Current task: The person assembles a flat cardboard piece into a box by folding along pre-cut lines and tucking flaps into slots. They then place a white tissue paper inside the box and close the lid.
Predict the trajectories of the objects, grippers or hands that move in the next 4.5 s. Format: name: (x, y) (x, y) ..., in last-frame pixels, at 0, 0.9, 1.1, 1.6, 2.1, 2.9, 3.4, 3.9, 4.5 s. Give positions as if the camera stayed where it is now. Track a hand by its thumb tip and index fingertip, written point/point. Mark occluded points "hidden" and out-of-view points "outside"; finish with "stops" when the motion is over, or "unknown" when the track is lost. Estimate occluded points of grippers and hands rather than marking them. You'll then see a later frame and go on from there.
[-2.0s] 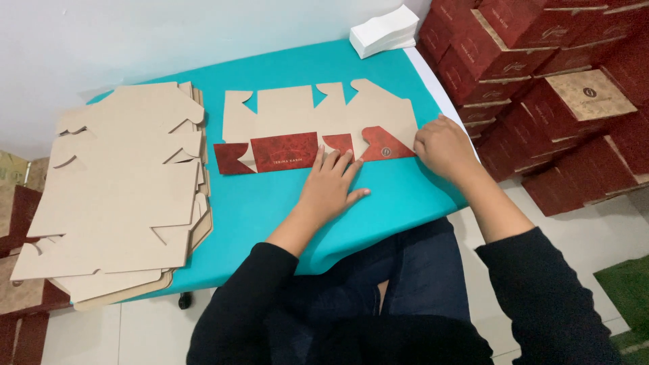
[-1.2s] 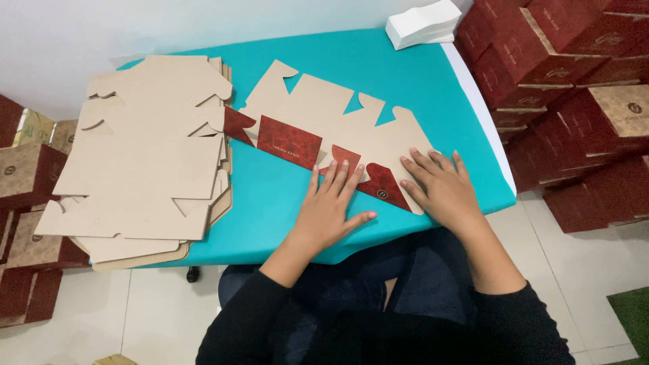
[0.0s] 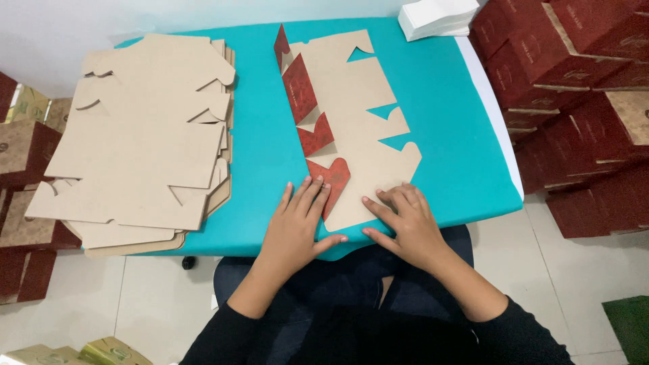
red and tan cardboard box blank: (345, 120) (347, 119) (347, 118) (348, 116) (346, 118) (377, 145) (383, 133) stops
left hand: (348, 240)/(330, 188) (320, 206)/(315, 196) (318, 203)/(313, 195) (315, 203)/(312, 194) (316, 203)/(318, 193) (283, 200)/(275, 165) (295, 172)/(285, 142) (297, 177)/(287, 145) (290, 152)/(287, 149)
right hand: (365, 232)/(364, 202) (366, 201)/(369, 199) (362, 201)/(362, 192) (353, 217)/(348, 201) (380, 214)/(374, 207) (347, 190)/(349, 154) (340, 150)/(355, 128) (340, 161)/(338, 147) (335, 150)/(342, 150)

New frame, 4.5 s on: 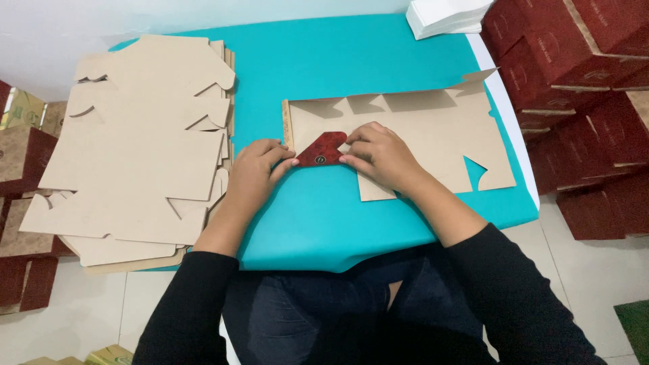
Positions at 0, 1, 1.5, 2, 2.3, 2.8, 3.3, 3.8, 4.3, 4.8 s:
red and tan cardboard box blank: (390, 138) (391, 140) (394, 139) (404, 131) (400, 134) stops
left hand: (296, 161)/(293, 157) (296, 163)/(289, 153) (296, 161)/(297, 154) (338, 154)/(333, 141) (337, 160)/(326, 158) (352, 171)/(334, 159) (362, 158)/(350, 156) (363, 160)/(350, 156) (361, 160)/(353, 155) (361, 163)/(360, 152)
right hand: (344, 158)/(351, 158) (341, 166)/(330, 167) (373, 166)/(356, 161) (399, 166)/(390, 149) (396, 168)/(388, 156) (394, 162)/(390, 160) (393, 154)/(396, 154) (392, 153)/(388, 147) (382, 162)/(378, 162) (401, 159)/(400, 161)

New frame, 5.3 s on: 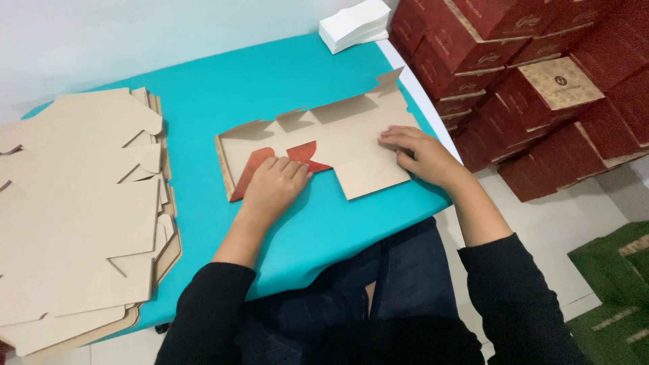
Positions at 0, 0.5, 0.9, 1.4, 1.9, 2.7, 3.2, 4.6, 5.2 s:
red and tan cardboard box blank: (322, 148) (312, 154) (310, 152) stops
left hand: (308, 176)/(306, 170) (298, 185)/(295, 176) (314, 195)/(314, 183) (329, 196)/(323, 179) (326, 194)/(321, 180) (356, 196)/(351, 168) (383, 186)/(377, 162) (399, 190)/(384, 159) (398, 192)/(384, 160)
right hand: (400, 154)/(379, 141) (390, 174)/(378, 164) (377, 161)/(385, 161) (371, 157)/(380, 149) (335, 183)/(332, 180) (385, 166)/(378, 163) (431, 154)/(419, 143) (399, 160)/(394, 161) (419, 145)/(423, 153)

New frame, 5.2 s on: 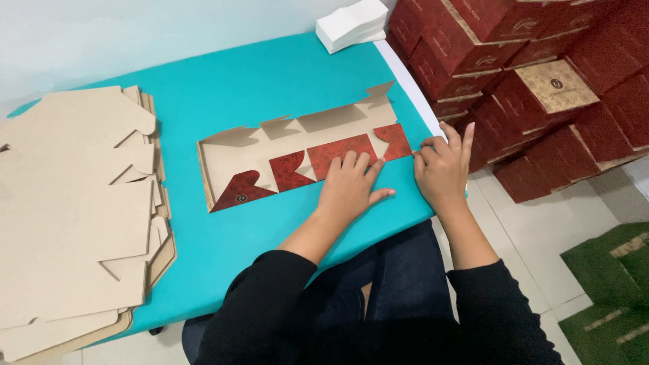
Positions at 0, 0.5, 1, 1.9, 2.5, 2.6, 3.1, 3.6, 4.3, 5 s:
red and tan cardboard box blank: (304, 151) (304, 145) (298, 149) (285, 149) (285, 167) (285, 167) (285, 125) (282, 135) stops
left hand: (394, 194)/(380, 162) (230, 156)/(223, 134) (259, 167)/(251, 147) (323, 159)/(322, 153) (331, 167)/(333, 155) (331, 168)/(333, 157) (325, 157)/(325, 148) (323, 155)/(323, 147) (316, 155)/(318, 149) (316, 150)/(319, 149)
right hand: (415, 148)/(419, 155) (412, 145)/(406, 134) (404, 123)/(405, 100) (368, 145)/(358, 133) (371, 146)/(361, 132) (371, 146)/(361, 133) (360, 151)/(355, 144) (361, 151)/(351, 136) (354, 148)/(344, 133) (350, 146)/(337, 137)

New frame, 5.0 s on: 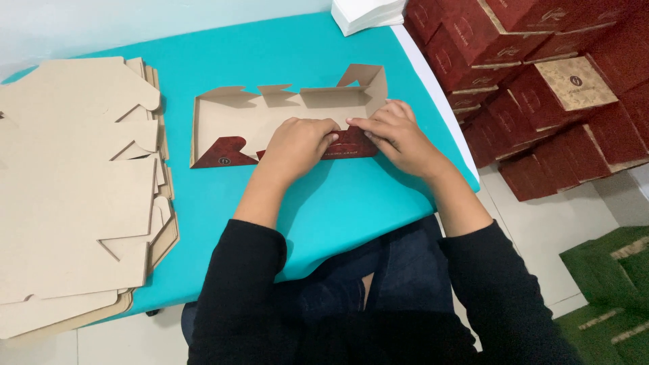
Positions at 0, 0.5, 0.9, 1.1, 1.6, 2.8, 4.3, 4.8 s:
red and tan cardboard box blank: (292, 120) (292, 118) (292, 123) (292, 123) (294, 125) (307, 110) (320, 108) (321, 102)
left hand: (331, 135)/(334, 134) (331, 137)/(334, 133) (333, 136)/(335, 133) (337, 137)/(338, 135) (338, 140)/(340, 139) (337, 141)/(317, 139) (324, 134)/(326, 130) (328, 133)/(332, 130)

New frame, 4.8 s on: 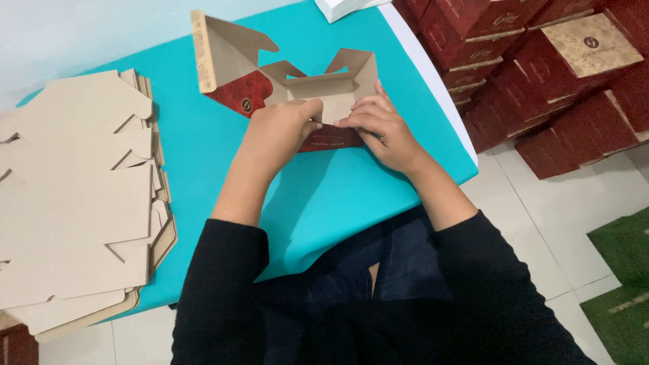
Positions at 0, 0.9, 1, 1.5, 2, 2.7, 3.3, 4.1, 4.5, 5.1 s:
red and tan cardboard box blank: (299, 97) (314, 94) (317, 93) (319, 93) (283, 95) (249, 100) (243, 73) (256, 86) stops
left hand: (310, 128)/(314, 124) (317, 127)/(323, 127) (316, 128)/(327, 118) (325, 128)/(335, 118) (264, 118)/(266, 126) (316, 152)/(272, 124) (267, 130)/(253, 103) (261, 117)/(253, 109) (264, 117)/(258, 112) (268, 117)/(262, 117)
right hand: (352, 123)/(338, 124) (353, 123)/(340, 119) (353, 122)/(340, 115) (351, 125)/(343, 123) (372, 72)/(365, 55) (292, 115)/(287, 117) (285, 106)/(280, 89) (290, 95)/(293, 89) (290, 95)/(291, 91) (294, 101)/(282, 98)

